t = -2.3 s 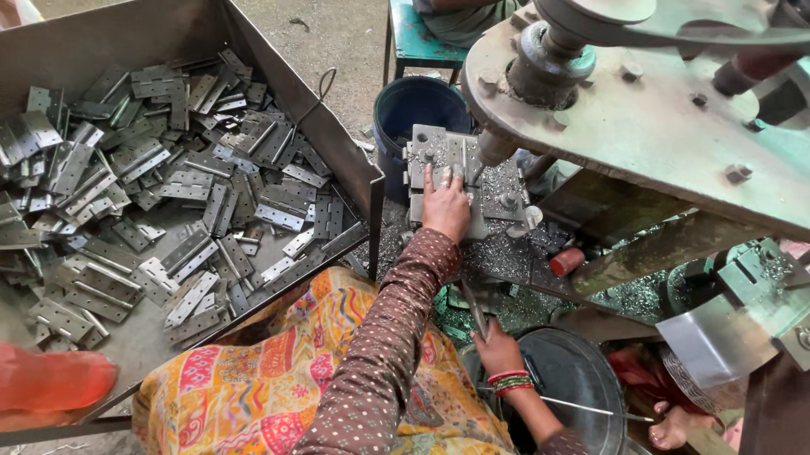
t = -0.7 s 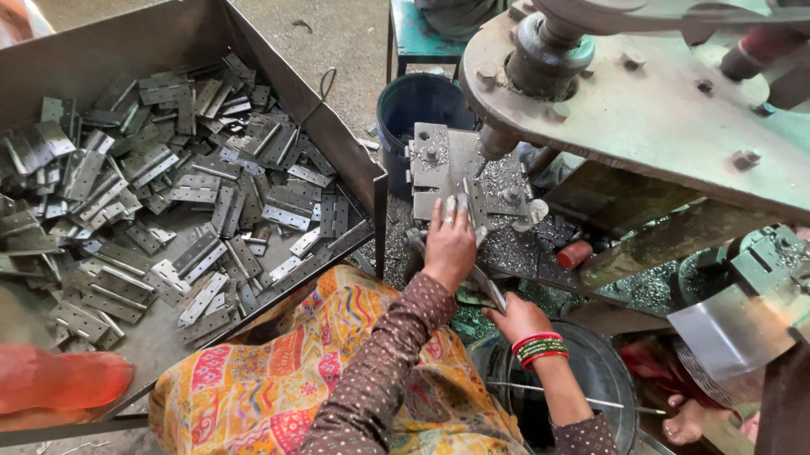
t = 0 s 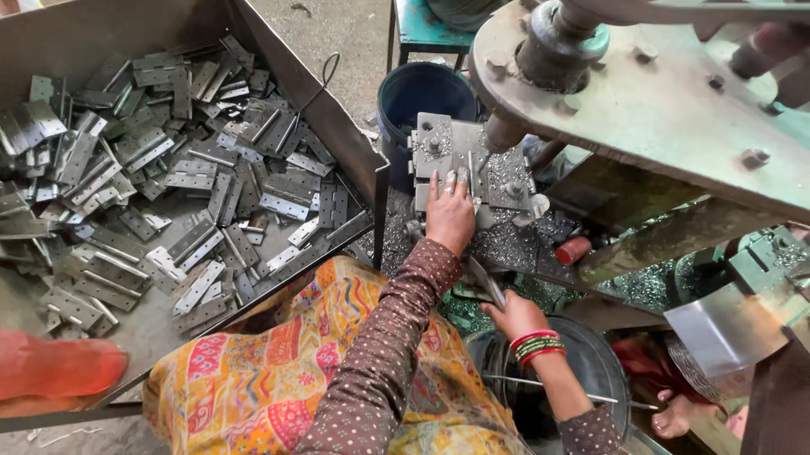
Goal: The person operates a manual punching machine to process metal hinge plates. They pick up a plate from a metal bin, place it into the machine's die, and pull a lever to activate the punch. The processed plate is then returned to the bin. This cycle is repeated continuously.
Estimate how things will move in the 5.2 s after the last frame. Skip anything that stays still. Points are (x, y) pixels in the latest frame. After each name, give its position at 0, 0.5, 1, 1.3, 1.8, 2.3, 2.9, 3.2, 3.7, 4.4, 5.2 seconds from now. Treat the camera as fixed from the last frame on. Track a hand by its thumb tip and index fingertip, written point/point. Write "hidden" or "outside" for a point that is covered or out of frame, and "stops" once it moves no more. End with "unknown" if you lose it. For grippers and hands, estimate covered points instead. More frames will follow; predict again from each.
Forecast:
metal machine lever: (482, 277) (485, 280) (484, 280) (479, 297) (486, 271) (486, 270) (484, 272) (482, 277) (489, 279) (484, 270) (478, 291)
steel hinge plate: (468, 177) (470, 168) (469, 156) stops
steel hinge plate: (199, 288) (199, 288) (199, 288) (199, 288) (199, 288) (214, 273) (229, 253) (386, 179) (477, 207) (471, 191) (468, 174)
left hand: (466, 208)/(463, 206) (467, 204)/(461, 202) (466, 199)/(460, 205) (470, 198)/(466, 196) (247, 260)/(234, 248) (218, 264)/(218, 264) (230, 257)/(222, 248) (382, 197)/(373, 178) (478, 237)/(468, 218) (468, 216)/(461, 204) (471, 201)/(464, 201)

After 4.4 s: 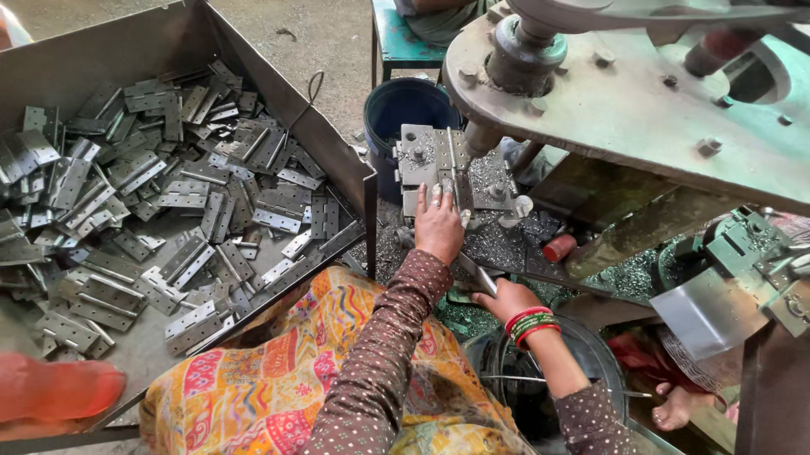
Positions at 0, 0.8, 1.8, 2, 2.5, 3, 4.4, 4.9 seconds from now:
metal machine lever: (473, 270) (469, 291) (471, 283) (471, 291) (477, 277) (470, 278) (470, 297) (467, 301)
steel hinge plate: (454, 192) (451, 176) (450, 154) (452, 149) (463, 229) (433, 194) (445, 176) (446, 168)
left hand: (454, 217)/(446, 206) (455, 203)/(449, 203) (453, 192)/(449, 188) (451, 189)/(447, 193) (460, 249)/(458, 236) (454, 223)/(458, 208) (451, 211)/(447, 204) (449, 203)/(444, 196)
right hand: (477, 302)/(498, 302) (471, 315)/(488, 317) (474, 313)/(494, 317) (468, 317)/(485, 317) (474, 303)/(496, 305) (473, 303)/(496, 308) (467, 321)/(484, 322) (468, 322)/(485, 319)

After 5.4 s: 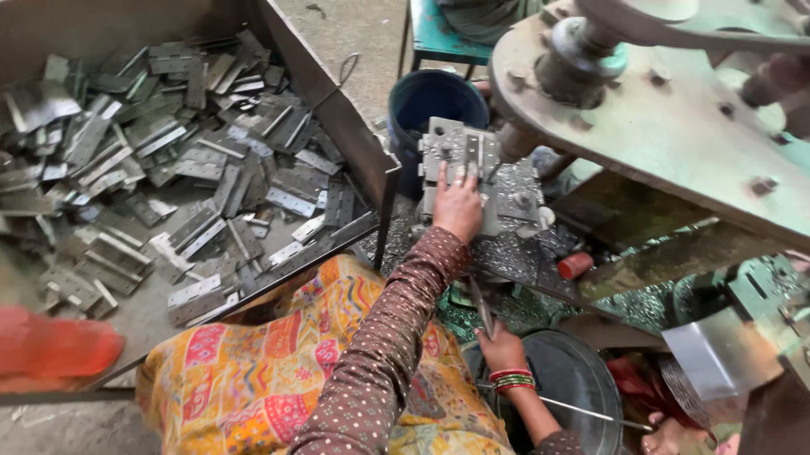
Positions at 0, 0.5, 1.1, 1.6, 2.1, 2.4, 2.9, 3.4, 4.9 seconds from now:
metal machine lever: (480, 303) (487, 270) (490, 273) (487, 284) (493, 280) (483, 288) (484, 284) (488, 284) (493, 284)
steel hinge plate: (196, 298) (196, 298) (218, 270) (394, 206) (489, 210) (482, 190) (483, 181) (485, 174) (495, 197)
left hand: (476, 198)/(469, 194) (274, 248)/(271, 240) (210, 275)/(219, 260) (410, 231)/(417, 221) (485, 245)/(479, 221) (474, 220)/(472, 208) (479, 217)/(474, 218) (481, 211)/(472, 209) (499, 236)/(502, 226)
right hand: (479, 324)/(496, 326) (498, 310)/(520, 319) (497, 308)/(518, 320) (490, 316)/(508, 319) (488, 308)/(512, 311) (481, 318)/(501, 323) (484, 321)/(505, 324) (487, 318)/(507, 320) (490, 306)/(511, 311)

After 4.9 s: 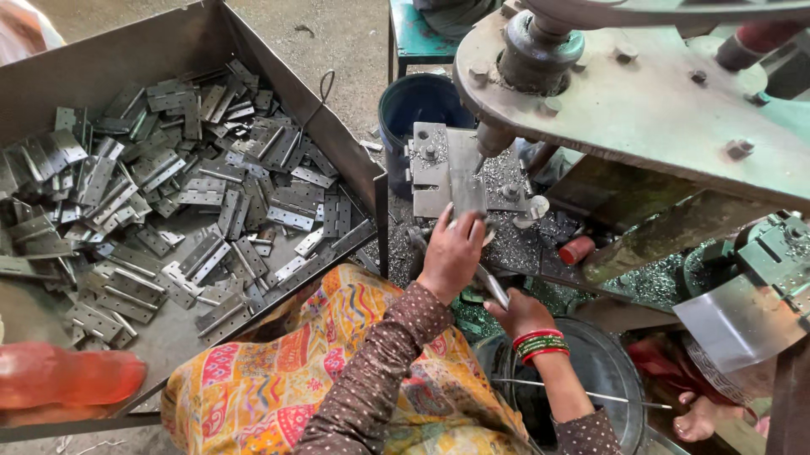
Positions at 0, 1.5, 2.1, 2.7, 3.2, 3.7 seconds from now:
metal machine lever: (487, 281) (482, 289) (482, 292) (480, 301) (482, 292) (488, 266)
steel hinge plate: (466, 196) (458, 188) (460, 176) (458, 169) (458, 156) (459, 154)
left hand: (481, 233)/(482, 222) (465, 215)/(457, 207) (467, 204)/(462, 205) (464, 206)/(453, 216) (467, 202)/(458, 211) (310, 256)/(297, 244)
right hand: (487, 303)/(509, 306) (482, 317)/(501, 319) (484, 317)/(503, 319) (482, 323)/(500, 322) (483, 319)/(499, 319) (498, 308)/(520, 312)

